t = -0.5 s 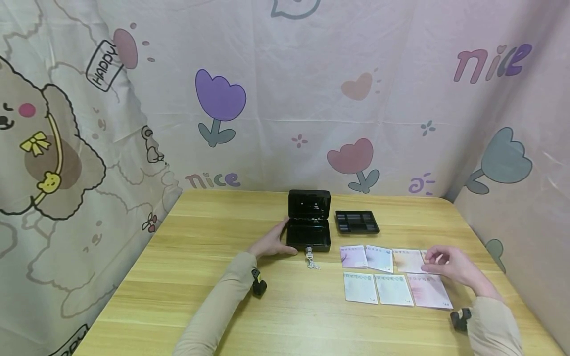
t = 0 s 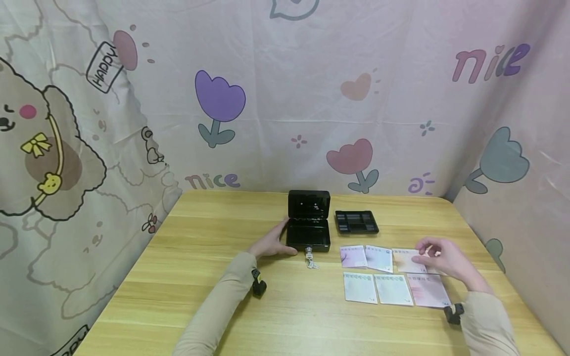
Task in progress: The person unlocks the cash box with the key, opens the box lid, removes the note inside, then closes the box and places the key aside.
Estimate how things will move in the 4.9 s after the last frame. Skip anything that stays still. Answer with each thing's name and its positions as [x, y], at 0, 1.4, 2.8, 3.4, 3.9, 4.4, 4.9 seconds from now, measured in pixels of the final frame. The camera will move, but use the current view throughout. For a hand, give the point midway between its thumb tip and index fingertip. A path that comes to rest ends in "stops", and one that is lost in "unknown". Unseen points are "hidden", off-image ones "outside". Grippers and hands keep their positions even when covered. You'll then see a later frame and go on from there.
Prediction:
right hand: [412, 258] [369, 238] [353, 224] stops

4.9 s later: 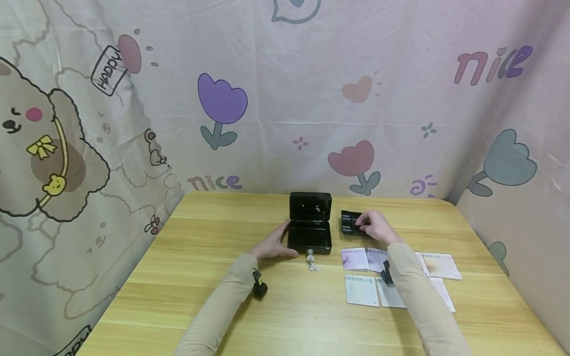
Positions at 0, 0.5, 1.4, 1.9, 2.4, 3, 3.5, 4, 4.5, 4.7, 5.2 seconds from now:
black coin tray: [361, 223] [360, 224] [347, 226] [332, 228] [320, 229] [311, 232] stops
right hand: [356, 229] [356, 229] [343, 233] [330, 235] [318, 234] [308, 235] [304, 234] stops

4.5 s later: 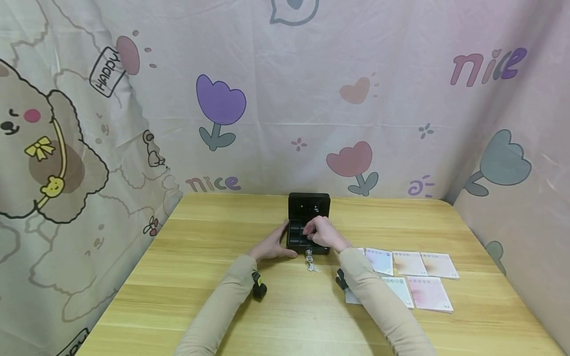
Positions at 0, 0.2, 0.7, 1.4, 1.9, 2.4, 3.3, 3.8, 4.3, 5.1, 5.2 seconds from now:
left hand: [289, 237] [289, 238] [289, 237] [288, 237] [287, 234] [284, 206] [281, 208] [280, 221] [280, 229] stops
right hand: [302, 238] [302, 239] [302, 239] [309, 222] [326, 203] [328, 201] [328, 208] [330, 224] [328, 232] stops

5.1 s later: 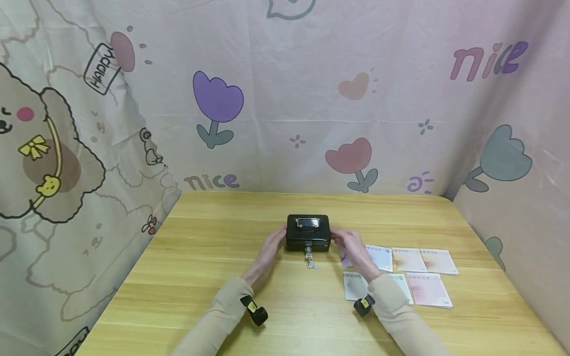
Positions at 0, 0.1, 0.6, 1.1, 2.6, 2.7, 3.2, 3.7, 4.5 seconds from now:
right hand: [327, 232] [327, 232] [331, 232] [321, 246] [308, 256] [307, 256] [305, 258] [303, 260] [309, 262]

